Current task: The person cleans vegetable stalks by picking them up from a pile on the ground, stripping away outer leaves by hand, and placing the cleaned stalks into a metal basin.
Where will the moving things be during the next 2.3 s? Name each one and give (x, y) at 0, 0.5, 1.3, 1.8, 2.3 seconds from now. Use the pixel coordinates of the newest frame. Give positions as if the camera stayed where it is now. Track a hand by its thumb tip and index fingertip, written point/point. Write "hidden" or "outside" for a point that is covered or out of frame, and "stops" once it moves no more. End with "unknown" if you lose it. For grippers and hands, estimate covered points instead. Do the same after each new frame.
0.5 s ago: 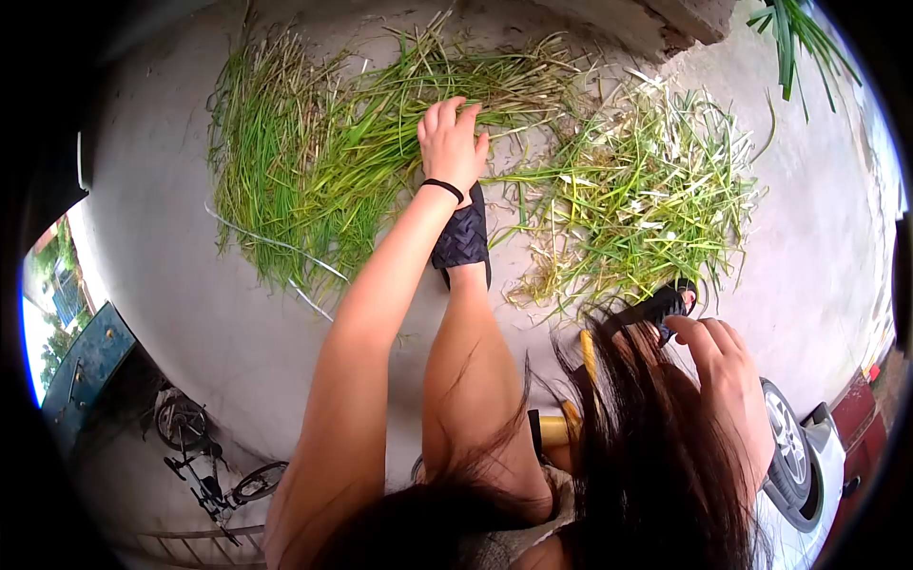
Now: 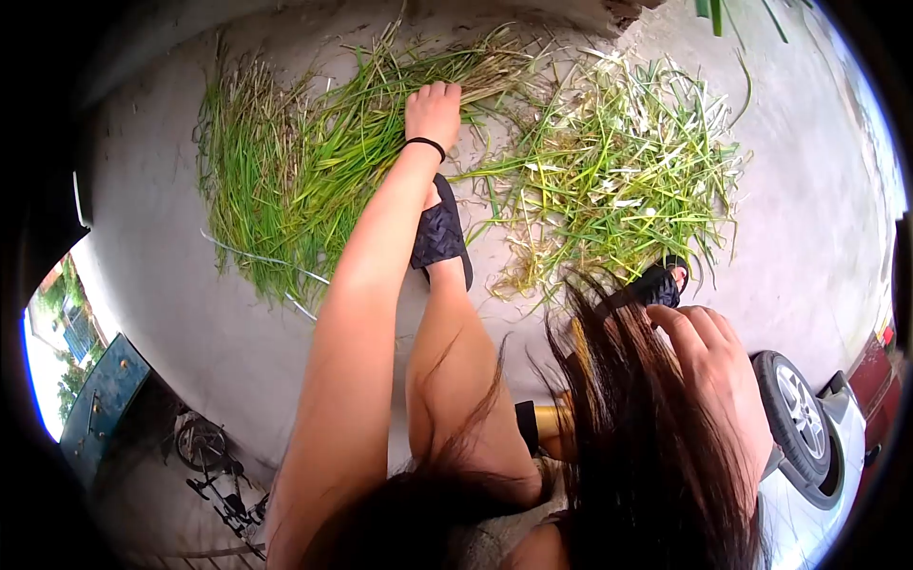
green vegetable stalk with pale stem: hidden (461, 123) (827, 397) (815, 397) (809, 416)
left hand: (450, 107)/(453, 93) (425, 79)/(412, 73) (884, 373)/(866, 338) (878, 366)/(860, 339) (868, 371)/(852, 348)
right hand: (665, 361)/(662, 316) (740, 427)/(757, 415) (829, 402)/(829, 382) (842, 409)/(840, 374) (821, 433)/(822, 409)

